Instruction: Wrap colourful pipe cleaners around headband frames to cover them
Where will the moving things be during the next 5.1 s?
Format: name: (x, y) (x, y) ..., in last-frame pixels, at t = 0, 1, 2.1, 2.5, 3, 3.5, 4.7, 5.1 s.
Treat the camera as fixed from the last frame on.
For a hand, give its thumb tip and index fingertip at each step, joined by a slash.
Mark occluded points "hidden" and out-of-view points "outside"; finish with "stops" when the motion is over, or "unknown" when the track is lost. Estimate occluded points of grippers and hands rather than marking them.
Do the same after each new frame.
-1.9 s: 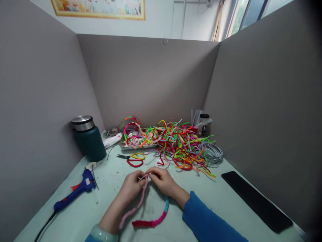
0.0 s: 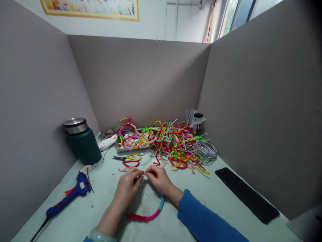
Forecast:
light pink pipe cleaner: (142, 175) (142, 185) (130, 171) (138, 166) (133, 165) (134, 165) (132, 164) (137, 166)
left hand: (141, 176)/(145, 174) (144, 178)/(143, 181) (143, 175)/(143, 181) (145, 176)/(141, 184) (140, 171)/(141, 177) (140, 170)/(141, 176) (140, 171)/(139, 178) (138, 177)/(138, 182)

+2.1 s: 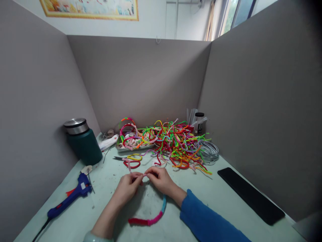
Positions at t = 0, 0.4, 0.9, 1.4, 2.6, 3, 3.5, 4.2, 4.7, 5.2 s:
light pink pipe cleaner: (131, 171) (139, 166) (134, 165) (135, 165) (133, 164) (138, 166) (143, 169) (139, 163) (139, 164) (136, 163)
left hand: (145, 175)/(144, 182) (146, 176)/(142, 184) (141, 171)/(142, 177) (142, 171)/(142, 177) (141, 171)/(140, 178) (139, 178)/(139, 182) (139, 181)/(138, 184) (139, 174)/(139, 176) (141, 174)/(141, 177) (142, 173)/(142, 180)
right hand: (147, 175)/(144, 175) (148, 177)/(144, 178) (149, 169)/(147, 176) (149, 168)/(147, 180) (147, 173)/(147, 179) (148, 178)/(148, 179) (147, 180)/(147, 181) (147, 174)/(147, 176) (146, 174)/(147, 178) (146, 176)/(147, 179)

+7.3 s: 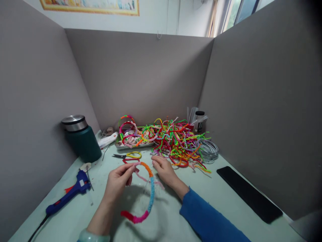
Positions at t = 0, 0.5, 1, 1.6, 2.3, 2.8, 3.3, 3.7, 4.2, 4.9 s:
headband wrapped in colourful pipe cleaners: (152, 196) (163, 202) (164, 202) (164, 202) (164, 202) (164, 203) (163, 201) stops
light pink pipe cleaner: (146, 179) (146, 191) (147, 191) (149, 187) (148, 180) (133, 167) (140, 163) (139, 167) (138, 168) (144, 173)
left hand: (136, 166)/(138, 164) (147, 176)/(143, 174) (142, 178)/(143, 173) (142, 177)/(143, 178) (142, 176)/(143, 179) (141, 172)/(141, 180) (141, 174)/(144, 173) (142, 174)/(145, 174) (142, 173)/(145, 173) (146, 172)/(144, 177)
right hand: (152, 161)/(149, 162) (144, 175)/(144, 175) (146, 174)/(143, 175) (146, 174)/(144, 175) (146, 174)/(144, 177) (145, 175)/(143, 177) (147, 171)/(145, 173) stops

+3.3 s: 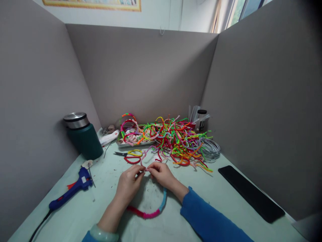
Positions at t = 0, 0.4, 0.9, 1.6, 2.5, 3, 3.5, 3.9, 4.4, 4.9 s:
light pink pipe cleaner: (142, 161) (141, 165) (140, 166) (146, 171) (144, 176) (135, 182) (132, 175) (130, 170) (138, 167) (144, 171)
left hand: (143, 172)/(146, 171) (144, 172)/(147, 171) (144, 171)/(146, 171) (147, 170)/(145, 175) (146, 173)/(147, 174) (146, 170)/(146, 174) (145, 170)/(144, 176) (143, 168)/(143, 177) (144, 170)/(146, 171) (143, 173)/(147, 171)

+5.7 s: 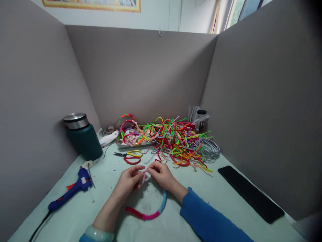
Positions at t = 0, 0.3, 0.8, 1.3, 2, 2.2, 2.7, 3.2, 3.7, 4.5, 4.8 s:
light pink pipe cleaner: (144, 177) (144, 177) (142, 187) (139, 180) (135, 167) (141, 167) (144, 171) (143, 172) (144, 172) (140, 185) (140, 186)
left hand: (146, 172)/(146, 169) (146, 175)/(147, 170) (144, 174)/(147, 174) (146, 172)/(145, 179) (143, 167)/(142, 175) (144, 170)/(145, 170) (143, 172)/(146, 170) (142, 173)/(144, 170) (143, 172)/(145, 174) (147, 173)/(145, 178) (146, 176)/(145, 177)

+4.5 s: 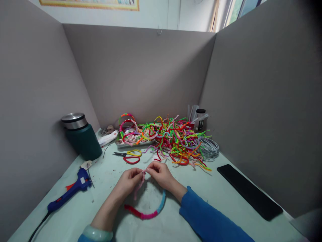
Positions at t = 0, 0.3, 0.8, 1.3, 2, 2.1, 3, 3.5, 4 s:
light pink pipe cleaner: (139, 185) (139, 186) (139, 180) (138, 172) (135, 170) (135, 169) (144, 172) (145, 172) (141, 183)

